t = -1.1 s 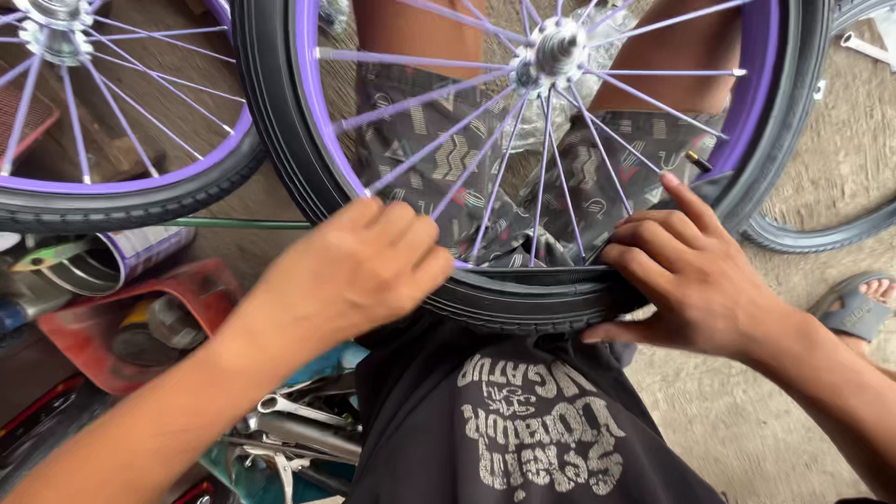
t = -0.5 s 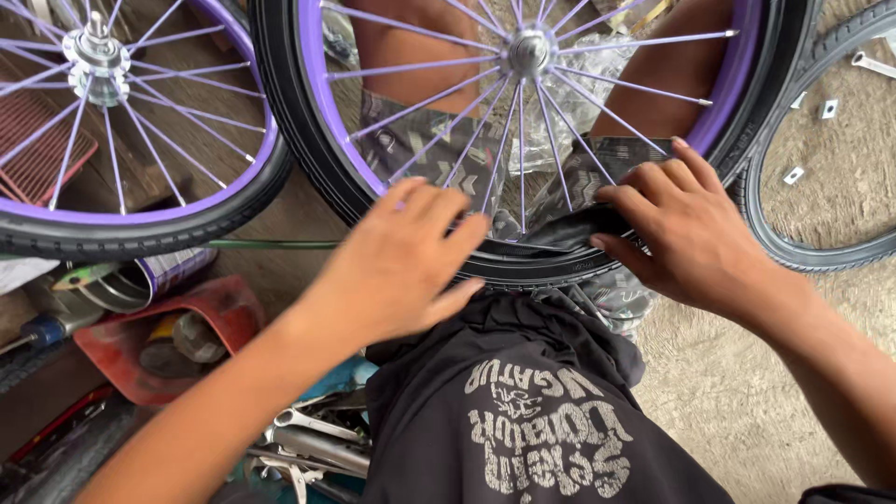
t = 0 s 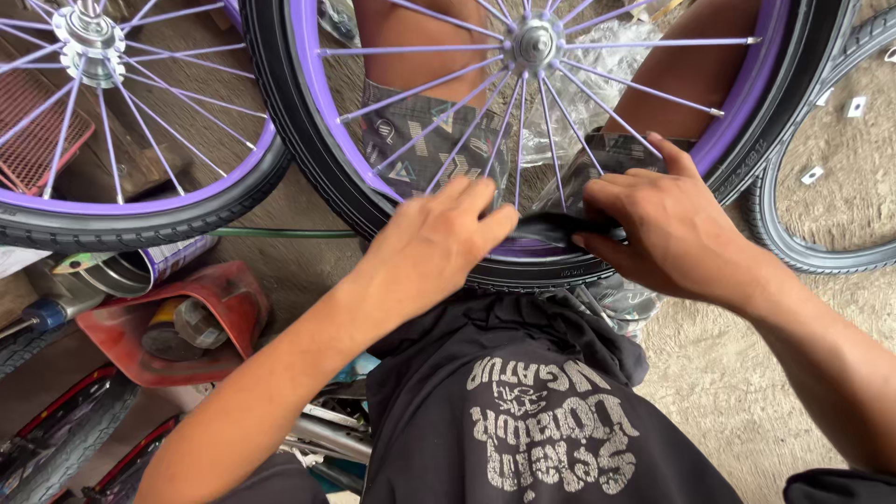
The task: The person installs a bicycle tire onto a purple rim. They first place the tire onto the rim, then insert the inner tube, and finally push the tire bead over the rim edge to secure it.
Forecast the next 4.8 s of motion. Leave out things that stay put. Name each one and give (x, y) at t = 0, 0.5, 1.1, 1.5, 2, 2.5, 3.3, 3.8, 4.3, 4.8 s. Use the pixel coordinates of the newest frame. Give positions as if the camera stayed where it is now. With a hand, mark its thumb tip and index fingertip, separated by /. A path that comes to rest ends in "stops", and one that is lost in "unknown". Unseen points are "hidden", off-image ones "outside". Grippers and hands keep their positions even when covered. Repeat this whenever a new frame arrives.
purple spoked wheel rim: (533, 46) (527, 56) (543, 49) (545, 44) (556, 53) (553, 73) (561, 68) (571, 63) (636, 64) (624, 77)
black bicycle tire: (532, 277) (510, 282) (499, 285) (489, 282) (469, 285) (429, 259) (499, 280) (483, 279) (591, 322) (532, 291)
black inner tube: (553, 227) (522, 227) (507, 224) (496, 218) (486, 229) (438, 169) (497, 241) (482, 254) (597, 288) (530, 253)
left hand: (482, 236)/(491, 228) (418, 239)/(422, 217) (425, 212)/(417, 218) (379, 212)/(376, 185) (401, 190)/(362, 135) (364, 147)/(322, 83) (429, 289)/(453, 213) (453, 237)/(447, 235) (533, 314)/(554, 273) (480, 231)/(478, 225)
right hand: (580, 240)/(596, 217) (576, 247)/(606, 232) (549, 252)/(580, 237) (566, 277)/(594, 247) (564, 273)/(587, 271) (513, 344)/(517, 256) (590, 269)/(549, 231) (487, 307)/(503, 235) (609, 308)/(620, 282) (546, 284)/(558, 229)

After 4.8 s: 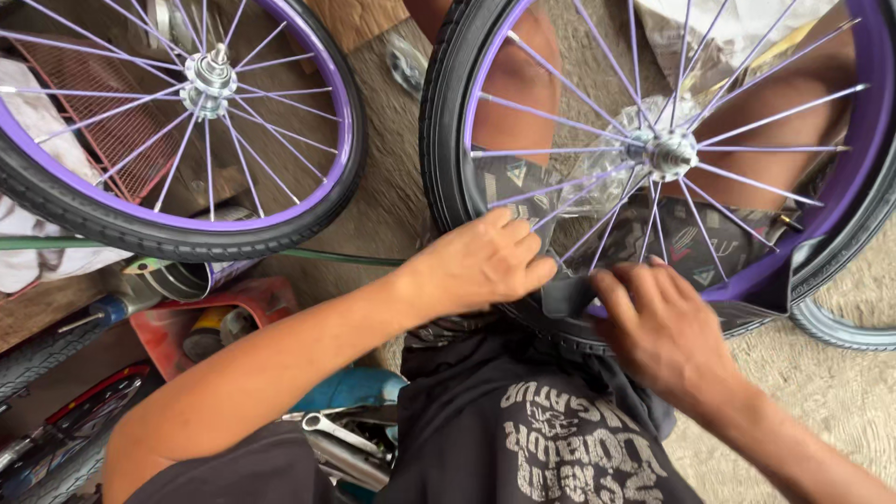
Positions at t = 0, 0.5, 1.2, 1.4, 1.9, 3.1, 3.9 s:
purple spoked wheel rim: (665, 151) (676, 155) (679, 154) (696, 157) (766, 125) (765, 131) (840, 81)
black bicycle tire: (567, 332) (546, 330) (554, 324) (569, 336) (619, 321) (593, 294) (615, 270)
black inner tube: (567, 297) (718, 303) (727, 288) (745, 290) (887, 291) (774, 293) (824, 266)
left hand: (522, 273)/(522, 267) (527, 285)/(549, 267) (546, 282)/(534, 281) (562, 293)/(550, 293) (588, 308)/(630, 259) (602, 263)/(605, 250) (577, 295)/(648, 181)
right hand: (580, 327)/(594, 278) (551, 353)/(596, 315) (562, 353)/(586, 296) (562, 358)/(595, 307) (621, 364)/(688, 274) (613, 297)/(619, 284) (590, 313)/(678, 233)

